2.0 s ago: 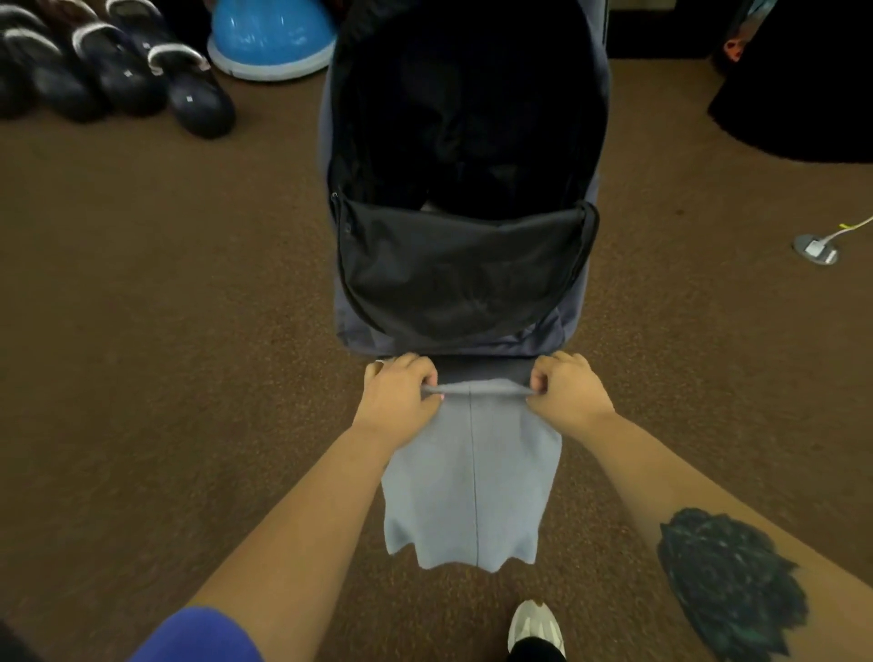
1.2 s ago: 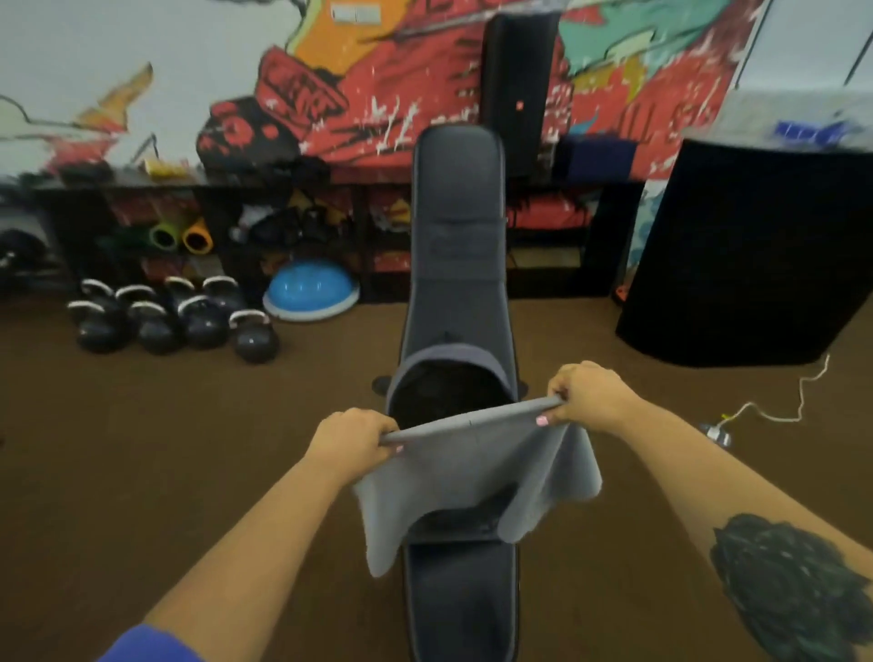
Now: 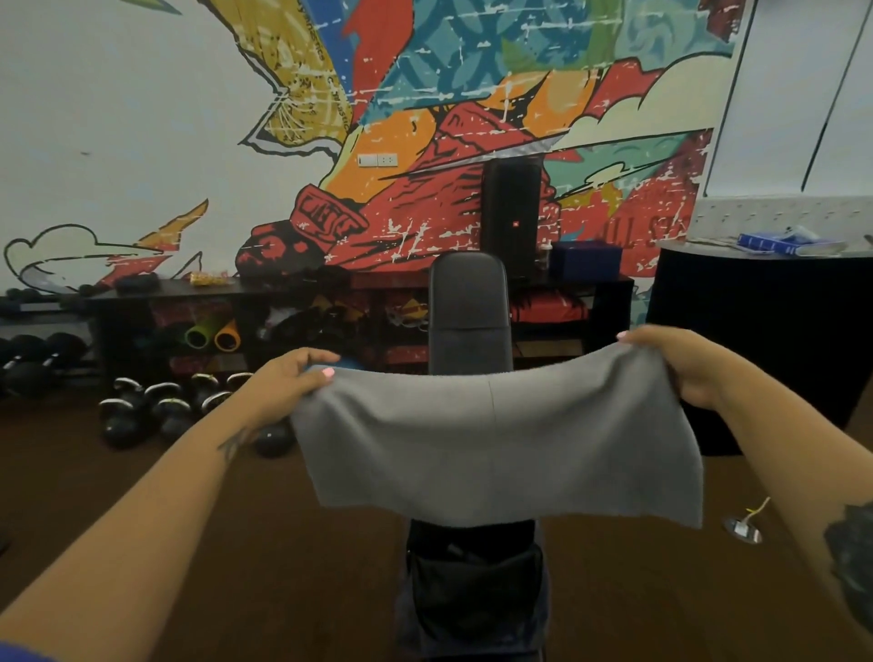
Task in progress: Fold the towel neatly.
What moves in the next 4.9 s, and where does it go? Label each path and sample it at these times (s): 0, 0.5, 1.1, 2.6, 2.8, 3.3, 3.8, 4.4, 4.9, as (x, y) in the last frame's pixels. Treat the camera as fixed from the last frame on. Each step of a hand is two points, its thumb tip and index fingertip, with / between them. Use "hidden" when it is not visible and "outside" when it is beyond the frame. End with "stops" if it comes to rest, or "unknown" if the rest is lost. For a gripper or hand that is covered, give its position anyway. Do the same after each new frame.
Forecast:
light gray towel: (494, 444) (506, 446) (501, 505) (520, 467) (524, 442) (523, 426) (578, 445) (504, 463) (544, 427)
left hand: (334, 369)/(346, 362) (407, 418)/(456, 376) (494, 378)/(495, 404) (505, 423)/(471, 393) (465, 433)/(445, 415) (426, 380)/(403, 373) (404, 347)/(408, 339) (541, 379)/(528, 342) (470, 427)/(461, 425)
right hand: (612, 340)/(610, 353) (534, 367)/(538, 353) (496, 373)/(498, 363) (547, 329)/(539, 336) (588, 312)/(576, 314) (616, 316)/(610, 315) (610, 327)/(599, 330) (546, 310)/(538, 317) (588, 282)/(579, 281)

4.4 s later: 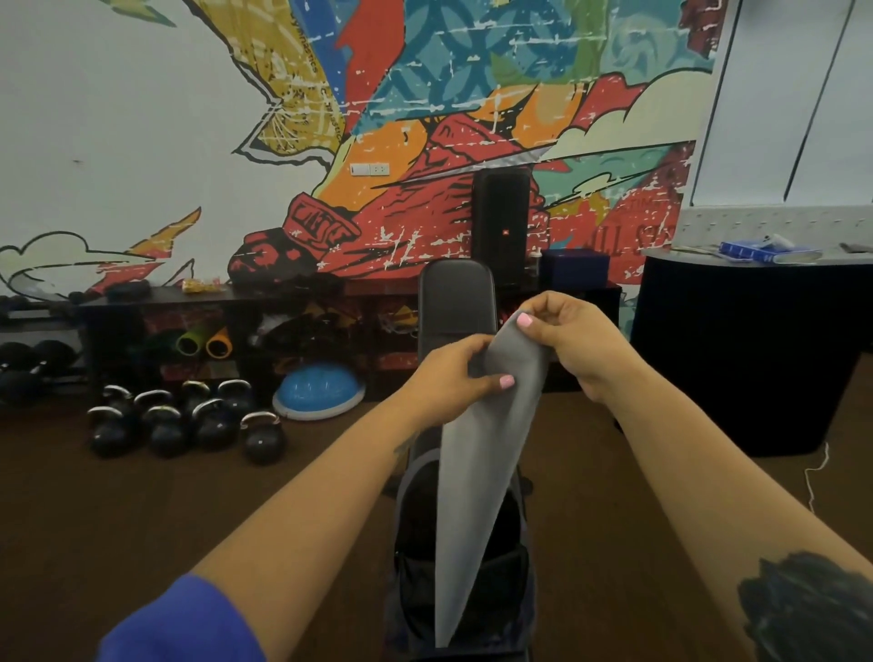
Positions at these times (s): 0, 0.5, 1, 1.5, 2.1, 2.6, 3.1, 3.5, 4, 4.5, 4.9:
light gray towel: (480, 457) (518, 423) (476, 407) (482, 418) (497, 452) (453, 450) (460, 425) (491, 408) (497, 409) (450, 486) (498, 455)
left hand: (515, 378)/(504, 343) (449, 424)/(442, 423) (375, 319)/(388, 325) (392, 327)/(400, 324) (418, 412)/(437, 404) (387, 364)/(377, 347) (365, 354)/(365, 349) (400, 384)/(401, 373) (415, 351)/(416, 363) (484, 386)/(461, 365) (457, 416)/(445, 388)
right hand: (518, 313)/(511, 320) (557, 287)/(549, 286) (584, 309)/(577, 309) (601, 293)/(599, 301) (604, 311)/(593, 316) (585, 382)/(515, 439) (535, 380)/(553, 364) (556, 360)/(552, 341) (571, 368)/(575, 372) (450, 410)/(445, 397) (485, 375)/(487, 368)

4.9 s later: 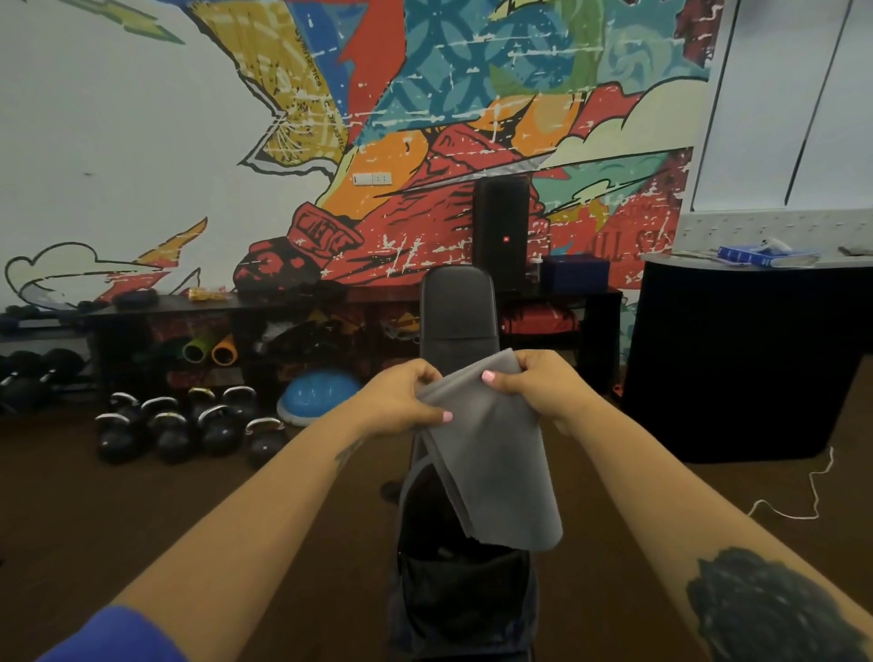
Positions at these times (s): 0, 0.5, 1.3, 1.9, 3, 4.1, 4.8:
light gray towel: (494, 450) (460, 440) (473, 410) (456, 440) (491, 390) (464, 383) (448, 402)
left hand: (454, 414)/(443, 387) (455, 353)/(460, 351) (474, 387)/(475, 383) (451, 371)/(452, 375) (438, 345)/(463, 315) (444, 347)/(439, 345) (411, 334)/(439, 367)
right hand: (481, 374)/(483, 368) (470, 371)/(478, 343) (493, 304)/(496, 294) (490, 410)/(474, 414) (535, 341)/(532, 357) (511, 335)/(492, 317) (466, 338)/(464, 348)

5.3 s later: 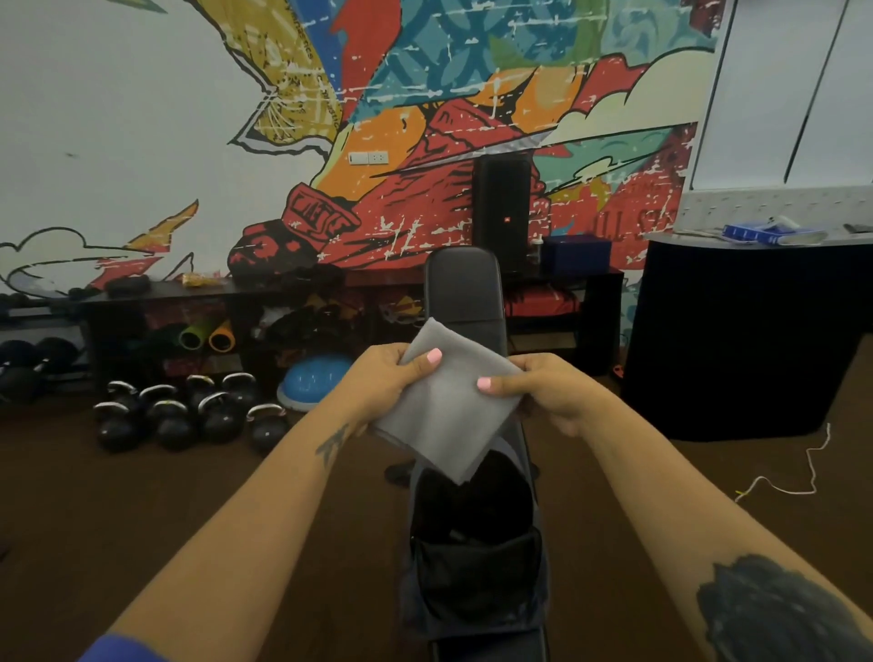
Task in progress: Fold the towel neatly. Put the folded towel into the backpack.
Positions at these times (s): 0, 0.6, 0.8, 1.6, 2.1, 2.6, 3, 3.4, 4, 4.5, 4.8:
light gray towel: (447, 400) (447, 420) (448, 435) (495, 417) (503, 446) (490, 462) (477, 474) (470, 484) (461, 525) hidden hidden
gray-blue backpack: (473, 535) (473, 535) (473, 535) (473, 535) (473, 535) (473, 535) (470, 522) (471, 516) (480, 512) (474, 513) (471, 520)
left hand: (443, 347)/(442, 366) (412, 375)/(413, 415) (400, 379)/(420, 416) (461, 387)/(467, 395) (473, 428)/(477, 430) (458, 501)/(453, 491) (467, 527)/(466, 527) (468, 533)/(471, 535) (466, 533)/(473, 534) (466, 505)/(470, 505) (458, 499)/(462, 495)
right hand: (472, 381)/(473, 376) (494, 383)/(474, 399) (475, 399)/(525, 357) (512, 409)/(515, 398) (514, 448)/(509, 445) (500, 462)/(505, 461) (487, 472)/(489, 474) (477, 479)/(473, 467) (472, 514)/(466, 521) (475, 497)/(482, 503) (491, 495)/(492, 498)

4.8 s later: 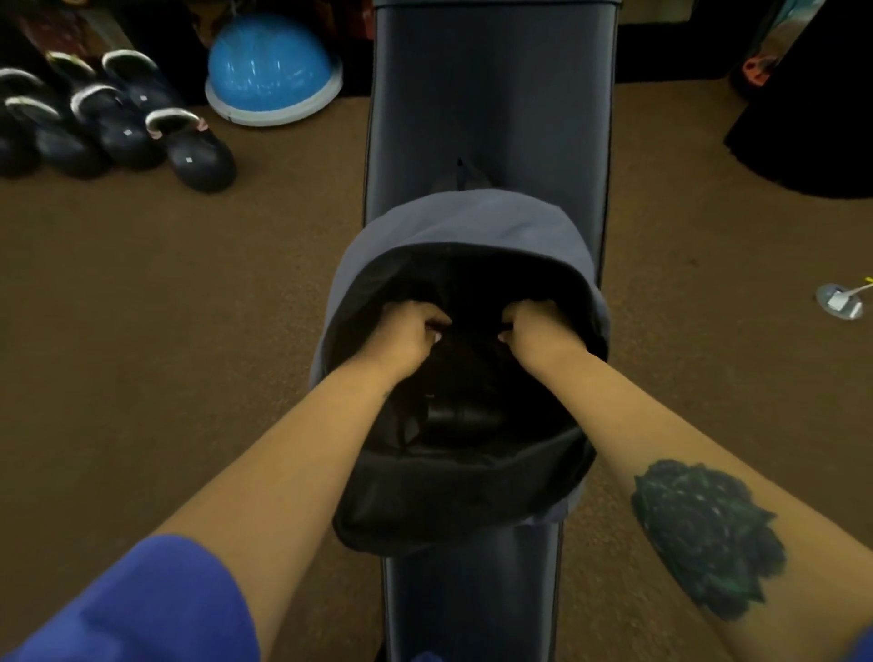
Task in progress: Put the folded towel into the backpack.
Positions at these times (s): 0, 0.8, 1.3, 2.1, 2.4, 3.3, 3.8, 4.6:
gray-blue backpack: (461, 371) (458, 350) stops
black bottle: (461, 416) (426, 415) (479, 385) (531, 380) (537, 372) (537, 383) (533, 374) (540, 362)
left hand: (437, 334)/(448, 321) (430, 418)/(411, 381) (460, 370)/(460, 374) (512, 355)/(512, 362) (426, 379)/(439, 370) (458, 432)/(456, 413) (453, 418)/(446, 392) (423, 416)/(419, 408)
right hand: (508, 330)/(509, 330) (434, 446)/(428, 375) (480, 423)/(480, 344) (514, 418)/(533, 342) (506, 345)/(538, 333) (535, 377)/(521, 362) (541, 367)/(513, 332) (533, 372)/(530, 324)

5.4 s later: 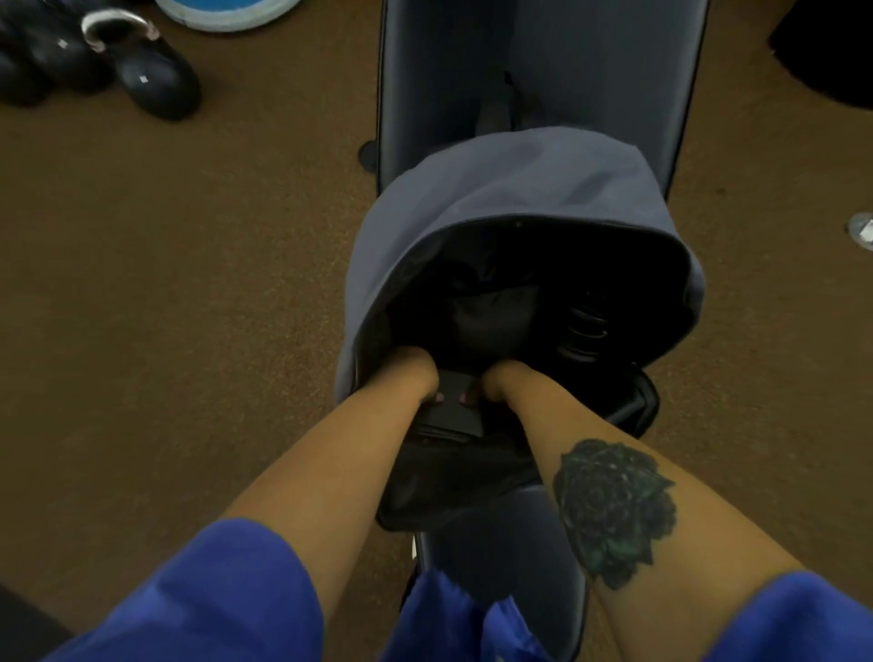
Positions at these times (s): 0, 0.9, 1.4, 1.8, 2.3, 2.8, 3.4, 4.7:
flat dark gray item: (452, 407) (449, 392) (468, 391) (466, 392) (469, 382) (464, 379) (475, 382) hidden
patterned pouch with brown trim: hidden hidden hidden hidden hidden (423, 428) (438, 433) (480, 401)
left hand: (444, 401)/(415, 380) (434, 416)/(427, 414) (426, 438)/(415, 444) (443, 356)/(449, 363) (427, 368)/(421, 371) (429, 391)/(432, 390) (447, 381)/(450, 402) (437, 353)/(426, 346)
right hand: (460, 403)/(485, 388) (460, 397)/(465, 390) (417, 424)/(415, 410) unknown

